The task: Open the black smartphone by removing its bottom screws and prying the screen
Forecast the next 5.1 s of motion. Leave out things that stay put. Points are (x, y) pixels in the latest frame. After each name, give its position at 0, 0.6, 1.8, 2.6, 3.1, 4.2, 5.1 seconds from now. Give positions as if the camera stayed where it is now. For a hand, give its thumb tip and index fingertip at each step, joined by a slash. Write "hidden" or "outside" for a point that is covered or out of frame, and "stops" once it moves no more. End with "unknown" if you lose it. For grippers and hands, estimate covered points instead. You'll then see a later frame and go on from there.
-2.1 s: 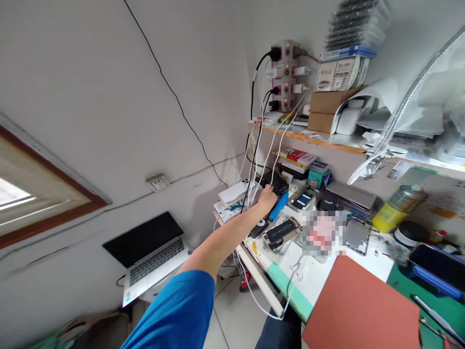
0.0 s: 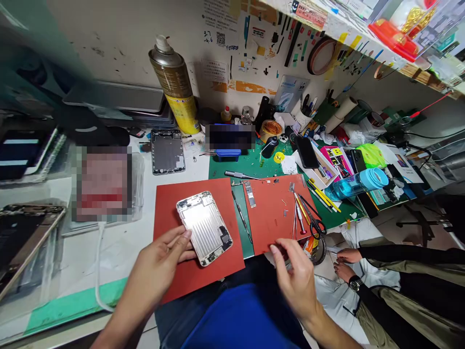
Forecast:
narrow phone logic board: (250, 194) (250, 194) (250, 194) (248, 192) (237, 206) (209, 214) (264, 194)
left hand: (200, 230)/(195, 227) (185, 245)/(186, 238) (188, 267)/(208, 257) (185, 220)/(190, 199) (198, 242)/(218, 226) (179, 233)/(187, 223) (176, 218)/(187, 209)
right hand: (276, 249)/(274, 242) (292, 212)/(287, 212) (288, 203)/(285, 204) (250, 200)/(253, 204) (243, 213)/(246, 216) (216, 221)/(219, 224) (268, 205)/(267, 208)

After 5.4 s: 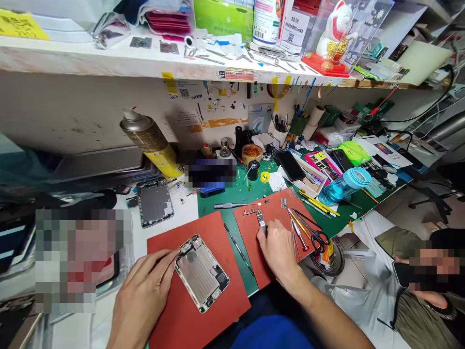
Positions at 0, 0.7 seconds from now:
right hand: (266, 229)/(265, 232) (244, 244)/(247, 243)

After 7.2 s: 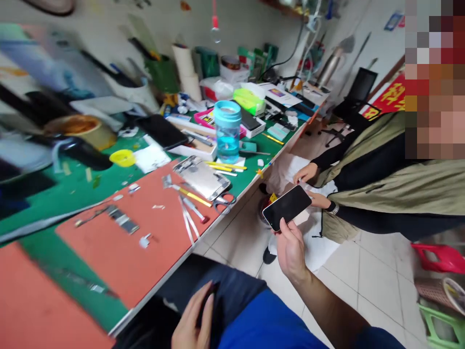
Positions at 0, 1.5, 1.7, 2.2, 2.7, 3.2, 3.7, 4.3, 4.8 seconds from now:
black-screen smartphone with white back: (287, 207) (221, 284) (214, 293) (200, 309) (202, 315) outside outside outside outside
dark gray precision screwdriver: (33, 229) (33, 229) (33, 229) (33, 229) (33, 229) (33, 229) (33, 229) (34, 237) outside
left hand: (211, 300)/(212, 286) (209, 296)/(208, 263) (218, 305)/(200, 270) (214, 304)/(179, 292) (218, 303)/(179, 302) outside unknown
right hand: (282, 218)/(279, 214) (223, 311)/(216, 305) (219, 323)/(216, 333) (217, 318)/(196, 329) (221, 308)/(198, 313) (206, 324)/(212, 336) (61, 227)/(80, 229) (39, 241)/(45, 228) outside

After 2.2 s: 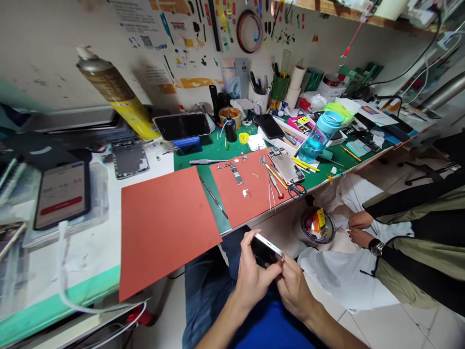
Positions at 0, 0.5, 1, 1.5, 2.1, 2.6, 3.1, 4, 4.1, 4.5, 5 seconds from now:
black-screen smartphone with white back: (266, 251) (266, 256) (197, 237) (167, 209) (162, 210) (150, 209) (120, 195) (146, 201) (138, 202) (128, 205) (127, 204)
dark gray precision screwdriver: (206, 161) (206, 161) (206, 161) (206, 161) (201, 165) (201, 141) (175, 172) (176, 179) (163, 178) (152, 181) (151, 181)
left hand: (275, 255)/(258, 232) (278, 256)/(259, 237) (225, 237)/(185, 209) (192, 208)/(146, 186) (191, 209)/(130, 183) (168, 201)/(144, 181) (94, 178)/(155, 160) (128, 180)/(159, 172) (124, 182)/(153, 174) (118, 188)/(143, 176) (119, 190)/(141, 177)
right hand: (275, 265)/(261, 263) (276, 262)/(263, 254) (272, 262)/(272, 273) (223, 163)/(226, 167) (203, 168)/(205, 162) (187, 128)/(198, 141) (154, 160)/(172, 179) (211, 180)/(212, 173) (223, 167)/(224, 161) (235, 159)/(224, 153) (241, 160)/(226, 155)

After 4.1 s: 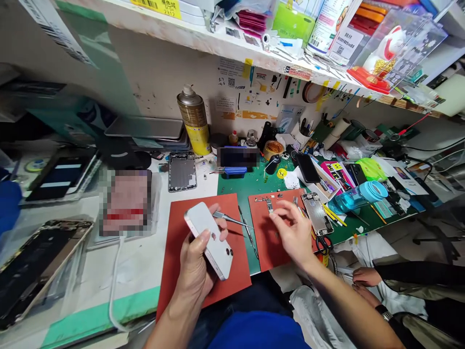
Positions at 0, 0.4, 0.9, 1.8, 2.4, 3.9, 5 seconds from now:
black-screen smartphone with white back: (209, 240) (199, 240) (199, 239) (203, 243) (210, 254) (219, 254) (216, 254)
dark gray precision screwdriver: (229, 218) (218, 218) (217, 218) (214, 219) (243, 217) (236, 243) (221, 235)
left hand: (211, 227)/(216, 206) (203, 230)/(206, 205) (202, 230)/(205, 206) (215, 239)/(210, 209) (228, 267)/(222, 227) (236, 263)/(225, 231) (235, 261)/(224, 232)
right hand: (274, 213)/(274, 204) (273, 193)/(264, 184) (278, 196)/(265, 186) (273, 195)/(265, 186) (242, 231)/(237, 206) (235, 247)/(218, 229) (216, 246)/(212, 244)

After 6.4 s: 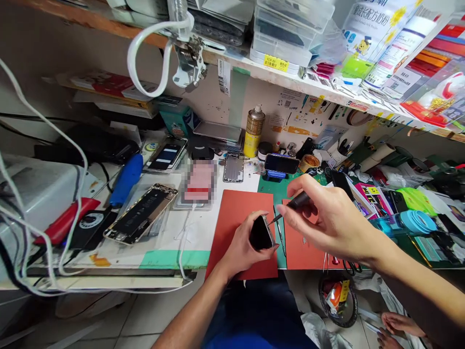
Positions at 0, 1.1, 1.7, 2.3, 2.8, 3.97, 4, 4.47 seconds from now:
black-screen smartphone with white back: (261, 234) (272, 240) (275, 247) (274, 246) (271, 241) (277, 239) (277, 239) (281, 241)
dark gray precision screwdriver: (293, 205) (319, 218) (330, 234) (334, 243) (331, 229) (297, 248) (297, 248) (296, 255)
left hand: (275, 246)/(268, 214) (277, 248)/(278, 245) (278, 253)/(277, 238) (279, 254)/(275, 236) (280, 249)/(272, 228) (282, 250)/(277, 220) (281, 250)/(278, 220) (283, 254)/(287, 225)
right hand: (286, 210)/(291, 206) (311, 223)/(315, 218) (325, 237)/(332, 234) (329, 249)/(334, 239) (323, 233)/(329, 228) (302, 246)/(288, 239) (303, 246)/(288, 240) (305, 245)/(300, 248)

